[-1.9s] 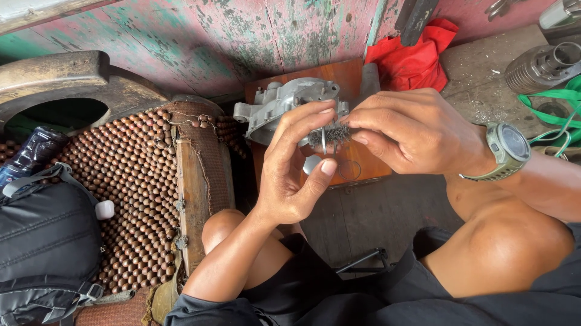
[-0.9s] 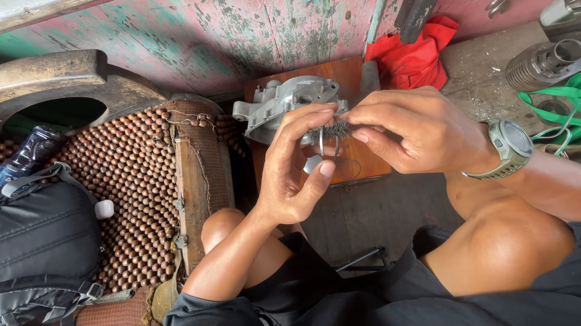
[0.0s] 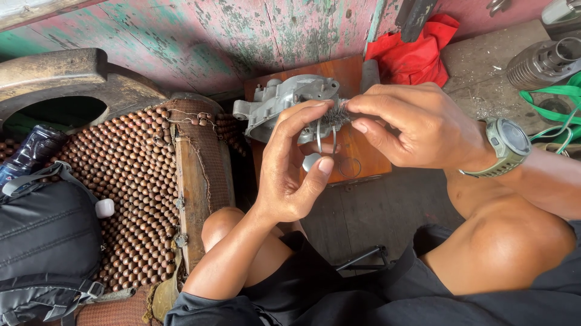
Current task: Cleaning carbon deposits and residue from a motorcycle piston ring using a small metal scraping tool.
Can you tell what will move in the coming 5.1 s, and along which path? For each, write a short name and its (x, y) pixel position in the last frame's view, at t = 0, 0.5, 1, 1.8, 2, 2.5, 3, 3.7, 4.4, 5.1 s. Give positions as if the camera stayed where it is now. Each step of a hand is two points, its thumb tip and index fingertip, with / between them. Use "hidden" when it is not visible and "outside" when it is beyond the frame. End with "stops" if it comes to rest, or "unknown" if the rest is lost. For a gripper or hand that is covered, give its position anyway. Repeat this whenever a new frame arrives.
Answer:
small dark wire brush: (334, 116) (333, 114) (332, 113) (327, 120) (327, 120) (324, 121) stops
right hand: (359, 119)/(350, 105) (360, 119)/(352, 99) (357, 118)/(355, 101) (358, 119)/(349, 112) (357, 120)/(348, 111) (356, 123)/(347, 113) stops

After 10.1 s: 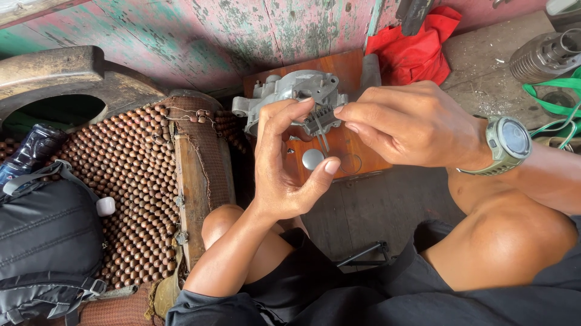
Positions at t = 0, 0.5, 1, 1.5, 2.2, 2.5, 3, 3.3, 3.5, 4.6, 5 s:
left hand: (333, 159)/(311, 104) (334, 159)/(312, 104) (336, 159)/(313, 104) (335, 160)/(312, 104) (334, 160)/(312, 104) (337, 160)/(314, 105) (337, 161)/(314, 105) (337, 160)/(314, 105) (336, 162)/(315, 106) (342, 161)/(325, 114) (351, 161)/(327, 113)

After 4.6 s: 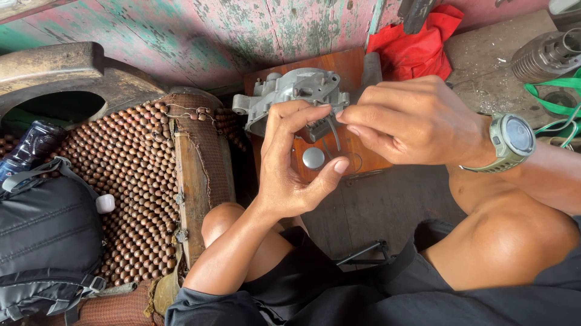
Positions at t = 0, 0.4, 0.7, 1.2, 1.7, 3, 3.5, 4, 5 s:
small dark wire brush: (320, 127) (322, 127) (325, 124) (328, 122) (328, 117) (330, 113) (332, 107) (332, 118) (325, 124)
left hand: (344, 159)/(327, 111) (353, 159)/(329, 110) (354, 154)/(327, 109) (353, 151)/(314, 108) (352, 148)/(304, 104) (354, 148)/(315, 102) (356, 152)/(319, 98) (352, 148)/(324, 103) (351, 147)/(318, 111)
right hand: (353, 119)/(347, 115) (352, 119)/(348, 114) (353, 118)/(346, 111) (346, 123)/(341, 111) (352, 115)/(340, 96) (362, 105)/(335, 99) (352, 116)/(336, 101) (346, 127)/(353, 111) (344, 123)/(349, 111)

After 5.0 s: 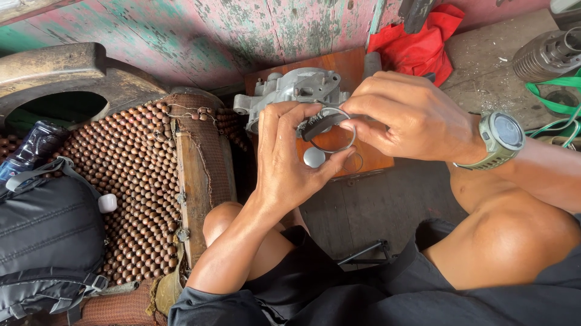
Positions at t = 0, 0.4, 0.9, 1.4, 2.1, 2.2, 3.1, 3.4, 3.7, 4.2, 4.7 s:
right hand: (343, 122)/(348, 110) (351, 113)/(348, 108) (352, 108)/(346, 100) (349, 113)/(345, 105) (350, 111)/(346, 102) (351, 110)/(347, 101) (352, 113)/(346, 104) (351, 112)/(348, 104) (353, 113)/(349, 104) (351, 113)/(347, 108) (352, 120)/(351, 115)

